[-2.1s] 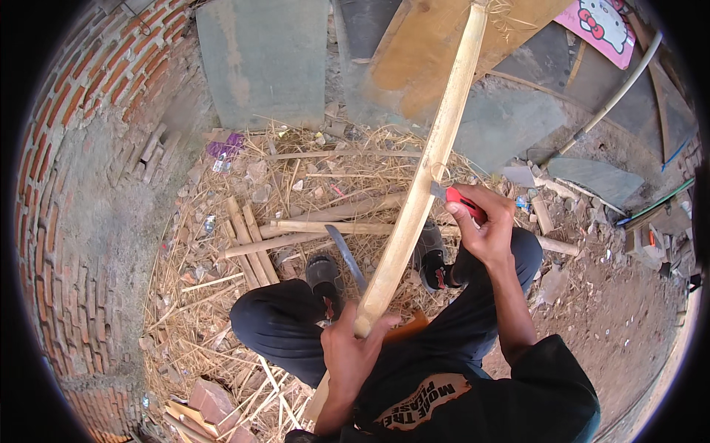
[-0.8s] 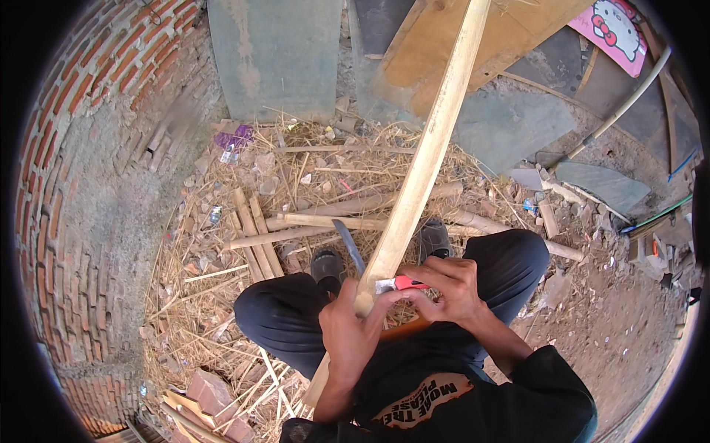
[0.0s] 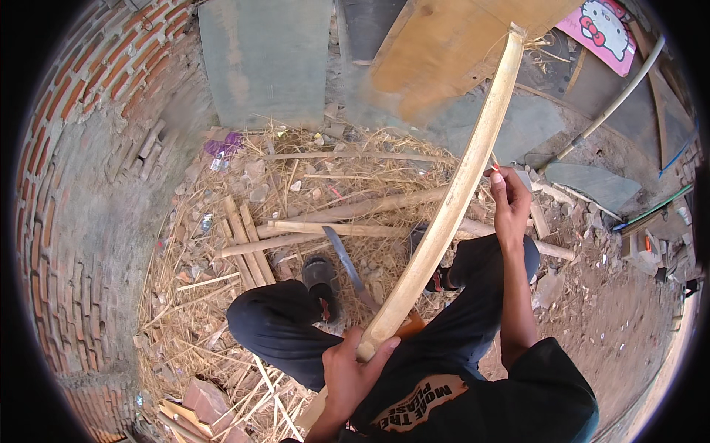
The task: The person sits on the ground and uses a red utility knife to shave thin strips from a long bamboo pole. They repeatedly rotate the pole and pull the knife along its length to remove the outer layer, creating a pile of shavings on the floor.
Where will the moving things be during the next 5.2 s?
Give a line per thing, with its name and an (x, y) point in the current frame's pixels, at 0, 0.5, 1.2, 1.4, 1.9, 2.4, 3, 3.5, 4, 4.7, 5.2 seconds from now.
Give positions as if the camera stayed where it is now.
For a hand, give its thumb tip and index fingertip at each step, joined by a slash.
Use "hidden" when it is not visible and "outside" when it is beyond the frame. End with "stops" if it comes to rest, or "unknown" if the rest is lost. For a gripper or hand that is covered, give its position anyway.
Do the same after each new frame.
long split bamboo strip: (430, 253) (402, 221) (409, 239) (415, 247) (326, 211) (173, 335) (283, 259) (390, 260) (367, 279) (399, 254) (371, 229)
red utility knife: (497, 171) (417, 277) (455, 224) (476, 190) (448, 235) (439, 227) (427, 235) (478, 210) (475, 221) (497, 180) (408, 258)
left hand: (392, 338)/(368, 341) (385, 301)/(362, 308) (389, 312)/(365, 320) (390, 326)/(366, 334) (317, 314)/(309, 327) (124, 354)/(135, 330) (212, 327)/(241, 307) (296, 281)/(322, 263) (418, 314)/(396, 274) (373, 317)/(370, 307) (354, 309)/(370, 310)
right hand: (488, 172)/(486, 172) (405, 289)/(411, 272) (439, 226)/(444, 215) (462, 193)/(467, 190) (453, 244)/(446, 216) (427, 235)/(429, 223) (430, 220)/(397, 201) (496, 224)/(444, 192) (505, 174)/(487, 189) (535, 156)/(482, 141) (395, 275)/(398, 250)

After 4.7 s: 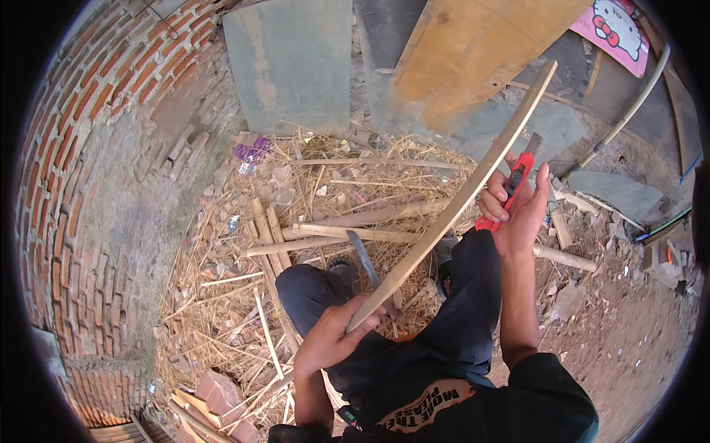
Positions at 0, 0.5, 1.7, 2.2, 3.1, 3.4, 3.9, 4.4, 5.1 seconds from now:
long split bamboo strip: (413, 258) (386, 233) (412, 251) (410, 249) (419, 243) (409, 234) stops
red utility knife: (509, 187) (419, 262) (473, 185) (510, 155) (470, 194) (428, 267) (415, 274) (417, 270) (421, 267)
left hand: (383, 317)/(382, 308) (364, 307)/(382, 311) (382, 328)/(369, 328) (364, 332)/(368, 351) (403, 301)/(398, 284) (397, 287)/(392, 274) (392, 279)/(391, 280) (388, 281)/(388, 287) (388, 285)/(386, 295)
right hand: (546, 163)/(494, 148) (406, 278)/(409, 254) (457, 190)/(462, 180) (510, 142)/(492, 145) (456, 197)/(451, 188) (415, 281)/(422, 258) (406, 286)/(411, 264) (406, 281)/(414, 261) (410, 279)/(419, 258)

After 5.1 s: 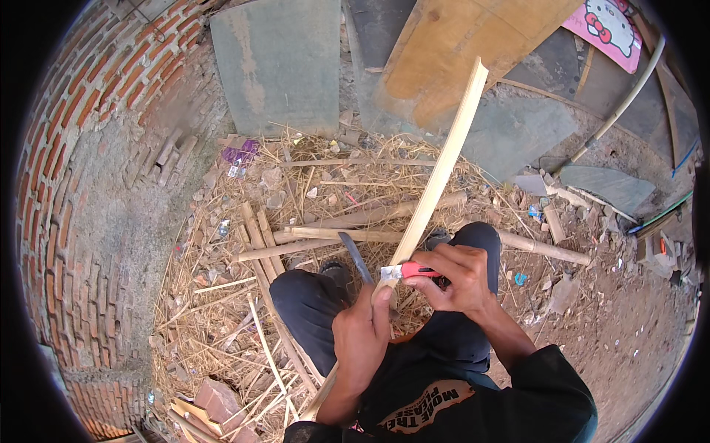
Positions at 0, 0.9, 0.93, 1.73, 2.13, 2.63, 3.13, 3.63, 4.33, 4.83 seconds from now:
long split bamboo strip: (410, 238) (401, 248) (401, 247) (375, 256) (387, 230) (404, 235) (402, 240) (401, 249) (390, 275) (373, 235)
red utility knife: (418, 269) (439, 224) (438, 223) (500, 152) (435, 246) (409, 275) (420, 252) (437, 223) (501, 140) (457, 214)
left hand: (386, 289)/(384, 298) (376, 302)/(376, 316) (375, 303)/(375, 318) (352, 324)/(359, 334) (366, 288)/(375, 293) (387, 287)/(381, 289) (384, 292)/(378, 298) (381, 301)/(377, 310) (356, 344)/(358, 352) (347, 294)/(358, 298)
right hand: (408, 282)/(416, 260) (425, 233)/(430, 217) (426, 230)/(431, 214) (498, 141)/(506, 147) (423, 251)/(429, 233) (398, 285)/(400, 266) (410, 261)/(414, 243) (424, 232)/(428, 216) (498, 140)/(503, 145) (446, 220)/(450, 208)

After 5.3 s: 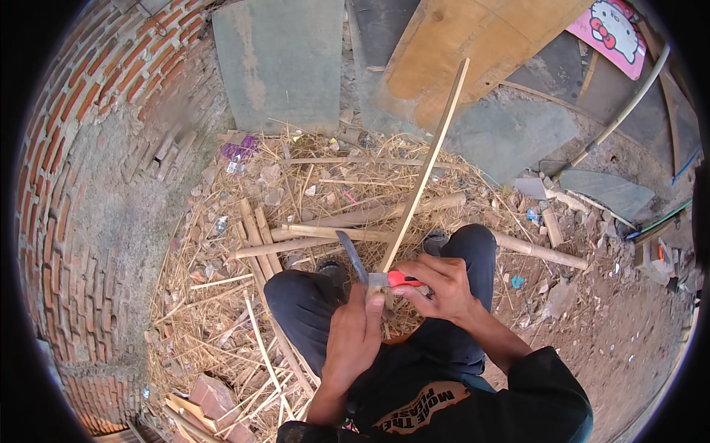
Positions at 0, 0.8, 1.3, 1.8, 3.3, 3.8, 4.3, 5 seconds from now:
long split bamboo strip: (397, 238) (397, 243) (422, 286) (369, 239) (416, 265) (395, 258) (402, 243) (401, 250)
red utility knife: (404, 279) (414, 260) (507, 137) (462, 204) (482, 184) (477, 188) (410, 282) (436, 248)
left hand: (378, 292)/(377, 297) (374, 302)/(373, 310) (375, 355)/(372, 359) (356, 303)/(353, 305) (396, 332)/(376, 334) (376, 325)/(364, 326) (382, 303)/(377, 299) (384, 309)/(374, 312)
right hand: (393, 291)/(397, 269) (405, 270)/(407, 250) (498, 140)/(501, 142) (450, 210)/(455, 202) (475, 183)/(478, 173) (476, 189)/(481, 197) (399, 294)/(401, 273) (424, 254)/(427, 238)

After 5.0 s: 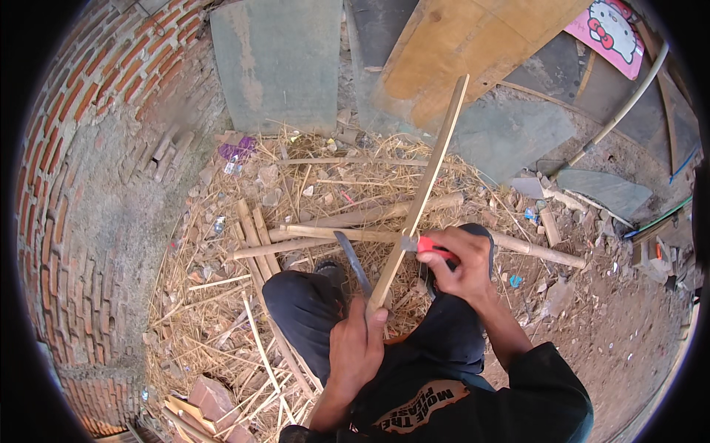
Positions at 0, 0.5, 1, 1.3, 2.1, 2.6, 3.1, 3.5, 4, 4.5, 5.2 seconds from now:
long split bamboo strip: (399, 250) (404, 273) (383, 261) (400, 246) (399, 246) (411, 271) (381, 267) (404, 244) (399, 247) (405, 281) (357, 241)
red utility knife: (434, 248) (484, 162) (490, 166) (427, 266) (415, 275) (474, 195) (500, 167) (417, 270) (414, 266) (484, 166) (507, 187)
left hand: (383, 309)/(373, 312) (379, 338)/(368, 340) (368, 320)/(358, 322) (392, 304)/(371, 303) (394, 305)/(370, 306) (393, 334)/(374, 335) (357, 325)/(360, 340) (380, 301)/(382, 312) (384, 304)/(377, 302) (379, 340)/(369, 343) (335, 310)/(345, 325)
right hand: (423, 254)/(425, 238) (480, 156)/(482, 154) (487, 172)/(489, 172) (416, 276)/(422, 256) (404, 287)/(408, 264) (466, 192)/(470, 184) (495, 169)/(495, 171) (402, 285)/(406, 264) (405, 275)/(410, 257) (478, 162)/(482, 161) (505, 190)/(508, 187)

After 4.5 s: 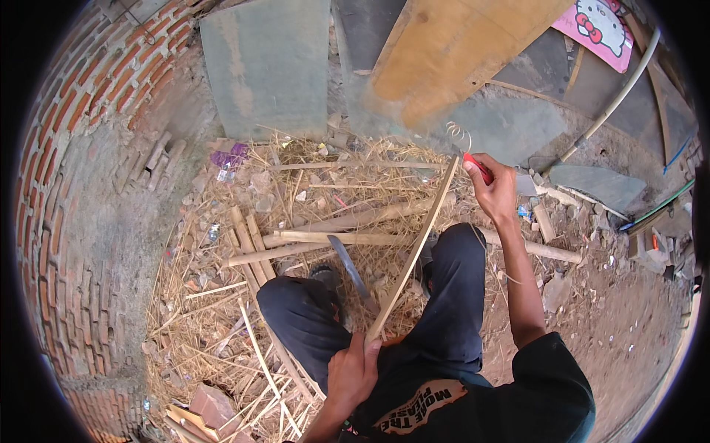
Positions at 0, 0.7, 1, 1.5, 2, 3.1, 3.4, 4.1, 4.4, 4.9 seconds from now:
long split bamboo strip: (399, 282) (349, 244) (404, 249) (393, 243) (399, 235) (405, 272) (396, 256) (399, 251) (400, 259) (410, 280)
red utility knife: (475, 165) (499, 185) (460, 196) (465, 227) (405, 284) (499, 156) (422, 262) (411, 276) (443, 227) (499, 136)
left hand: (376, 342)/(366, 345) (330, 313)/(341, 328) (374, 306)/(371, 319) (361, 300)/(375, 322) (383, 300)/(374, 293) (383, 336)/(368, 336) (383, 314)/(368, 314) (386, 310)/(368, 310) (383, 320)/(366, 320) (375, 350)/(362, 353)
right hand: (468, 161)/(473, 159) (497, 188)/(500, 185) (460, 203)/(463, 195) (447, 232)/(453, 219) (394, 297)/(400, 275) (490, 159)/(488, 162) (410, 271)/(415, 252) (402, 289)/(408, 269) (426, 242)/(431, 228) (492, 140)/(494, 140)

